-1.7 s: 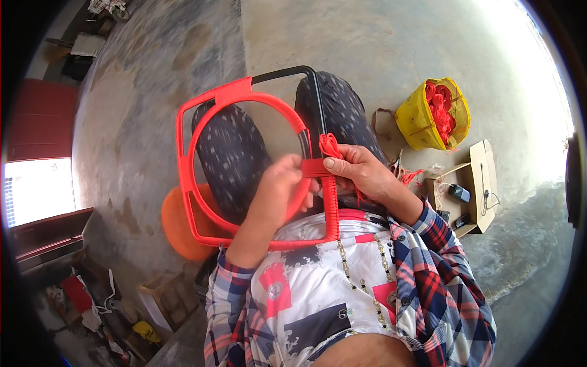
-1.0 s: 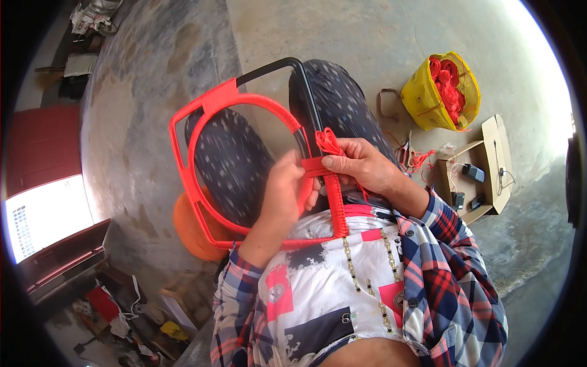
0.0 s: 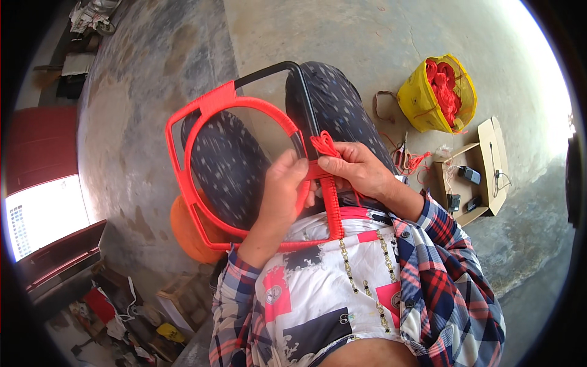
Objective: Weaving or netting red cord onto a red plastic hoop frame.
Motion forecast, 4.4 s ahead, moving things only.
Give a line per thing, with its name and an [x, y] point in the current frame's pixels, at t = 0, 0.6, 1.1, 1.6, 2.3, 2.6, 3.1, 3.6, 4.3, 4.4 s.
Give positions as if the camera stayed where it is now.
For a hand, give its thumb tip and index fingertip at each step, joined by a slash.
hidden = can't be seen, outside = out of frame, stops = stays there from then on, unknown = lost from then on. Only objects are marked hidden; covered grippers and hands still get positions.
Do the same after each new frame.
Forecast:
bundle of red cord: [326, 147] [329, 151] [340, 149] [339, 155] [340, 154] [338, 157] [335, 157] [335, 152] [430, 123] [410, 124]
left hand: [304, 159]/[311, 163] [317, 176]/[319, 166] [318, 172]/[322, 161] [297, 164]/[315, 165] [305, 185]/[318, 167] [308, 193]/[316, 176] [309, 189]/[318, 173] [301, 160]/[313, 171] [304, 156]/[315, 167] [299, 153]/[313, 160]
right hand: [322, 160]/[311, 161] [323, 167]/[314, 164] [338, 164]/[325, 164] [332, 174]/[327, 171] [331, 173]/[325, 170] [332, 175]/[324, 170] [330, 176]/[320, 169] [328, 171]/[321, 167] [439, 95]/[426, 91] [415, 90]/[402, 85]

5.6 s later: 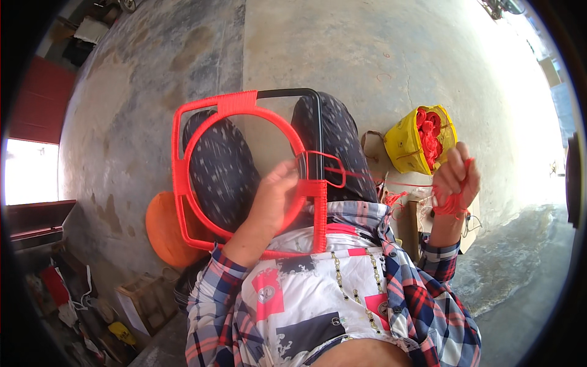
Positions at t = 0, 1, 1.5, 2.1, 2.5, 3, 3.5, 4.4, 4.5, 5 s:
bundle of red cord: [456, 188] [422, 151] [297, 182] [432, 148] [384, 144] [380, 176] [353, 178] [286, 161] [289, 163] [435, 166]
left hand: [297, 172]/[305, 164] [298, 172]/[304, 167] [285, 168]/[294, 169] [286, 162]/[294, 158] [300, 173]/[314, 164] [292, 172]/[302, 173] [294, 174]/[303, 174] [303, 182]/[306, 170] [305, 186]/[310, 173] [305, 176]/[309, 169]
right hand: [473, 160]/[468, 166] [420, 150]/[414, 142] [333, 170]/[333, 152] [431, 152]/[426, 153] [380, 152]/[372, 152] [373, 183]/[372, 180] [348, 187]/[350, 187] [328, 180]/[331, 172] [329, 180]/[332, 172] [441, 153]/[441, 151]

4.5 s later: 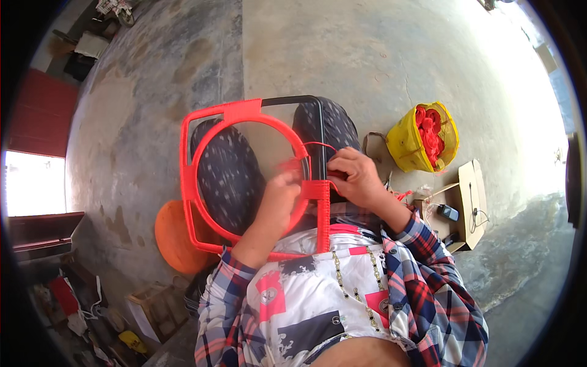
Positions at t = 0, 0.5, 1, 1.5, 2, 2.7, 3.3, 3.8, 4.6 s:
bundle of red cord: [289, 169] [432, 163] [345, 168] [429, 168] [297, 180] [447, 137] [417, 150] [382, 154] [286, 164]
left hand: [305, 190]/[311, 178] [305, 181]/[308, 173] [306, 182]/[306, 182] [297, 173]/[303, 170] [282, 169]/[289, 173] [290, 164]/[303, 152] [295, 175]/[307, 168] [293, 178]/[308, 170] [303, 178]/[305, 167]
right hand: [329, 183]/[332, 175] [437, 149]/[437, 147] [344, 179]/[351, 170] [431, 160]/[425, 154] [329, 167]/[331, 138] [454, 124]/[450, 123] [409, 156]/[413, 169] [383, 158]/[380, 159] [325, 179]/[332, 171]

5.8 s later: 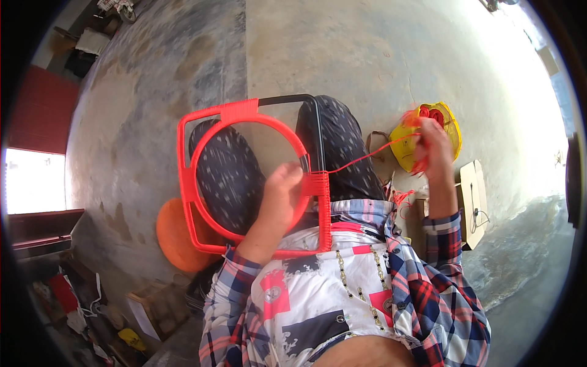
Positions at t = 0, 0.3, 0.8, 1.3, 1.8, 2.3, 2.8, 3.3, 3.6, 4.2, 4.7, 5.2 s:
bundle of red cord: [418, 136] [342, 204] [298, 179] [394, 152] [343, 159] [355, 178] [299, 160] [294, 163] [376, 167] [345, 173] [459, 162] [339, 167]
left hand: [300, 169]/[303, 167] [297, 171]/[302, 162] [286, 165]/[292, 167] [290, 162]/[298, 158] [301, 169]/[311, 163] [296, 176]/[309, 172] [292, 158]/[294, 149] [309, 179]/[311, 165] [307, 176]/[313, 164] [311, 179]/[311, 174] [312, 176]/[311, 170] [313, 180]/[322, 175]
right hand: [425, 120]/[415, 121] [349, 204]/[346, 189] [325, 164]/[322, 143] [401, 151]/[396, 151] [339, 162]/[335, 170] [347, 192]/[347, 186] [317, 166]/[311, 148] [329, 176]/[333, 170] [404, 159]/[398, 166] [340, 172]/[340, 164] [472, 146]/[464, 156] [332, 184]/[331, 159]

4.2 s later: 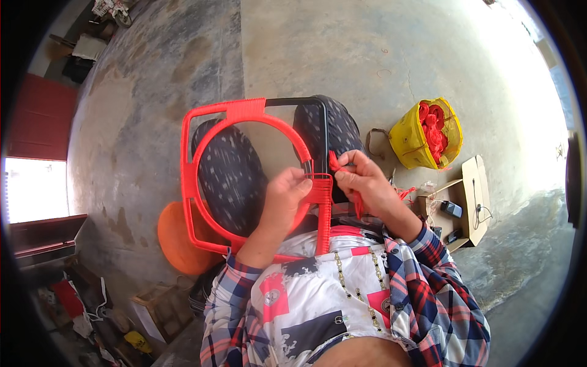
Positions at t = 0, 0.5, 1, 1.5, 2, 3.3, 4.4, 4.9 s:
bundle of red cord: [344, 174] [459, 161] [338, 168] [298, 175] [433, 148] [313, 156] [351, 160] [459, 158]
left hand: [309, 180]/[310, 175] [311, 177]/[310, 172] [312, 181]/[320, 177] [294, 167]/[302, 172] [296, 165]/[310, 155] [302, 172]/[300, 161] [311, 176]/[313, 170] [300, 166]/[307, 162]
right hand: [339, 173]/[339, 165] [473, 145]/[465, 156] [331, 185]/[329, 160] [314, 178]/[306, 164] [446, 127]/[439, 129] [326, 151]/[327, 138] [346, 168]/[344, 162] [473, 128]/[470, 127]

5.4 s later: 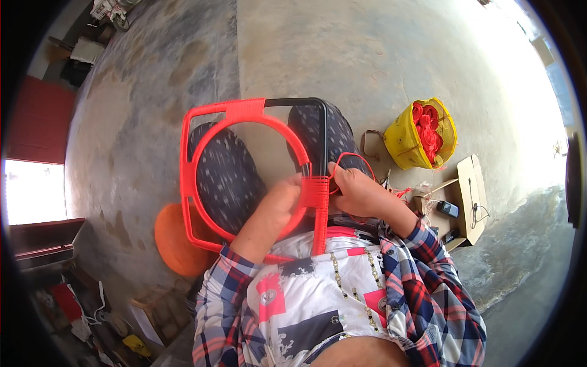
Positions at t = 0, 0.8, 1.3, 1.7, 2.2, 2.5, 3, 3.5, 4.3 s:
bundle of red cord: [336, 179] [336, 172] [361, 155] [343, 166] [363, 154] [304, 156] [292, 152] [365, 170] [354, 172]
left hand: [311, 191]/[319, 180] [282, 167]/[287, 163] [296, 174]/[307, 161] [292, 176]/[305, 168] [292, 185]/[296, 182] [288, 169]/[296, 159] [303, 181]/[302, 170] [299, 177]/[303, 166] [304, 179]/[303, 174]
right hand: [329, 199]/[330, 183] [356, 176]/[354, 168] [357, 159]/[349, 164] [338, 180]/[340, 178] [361, 164]/[358, 164] [326, 155]/[315, 145] [324, 180]/[327, 171] [387, 155]/[383, 162] [340, 176]/[343, 167]

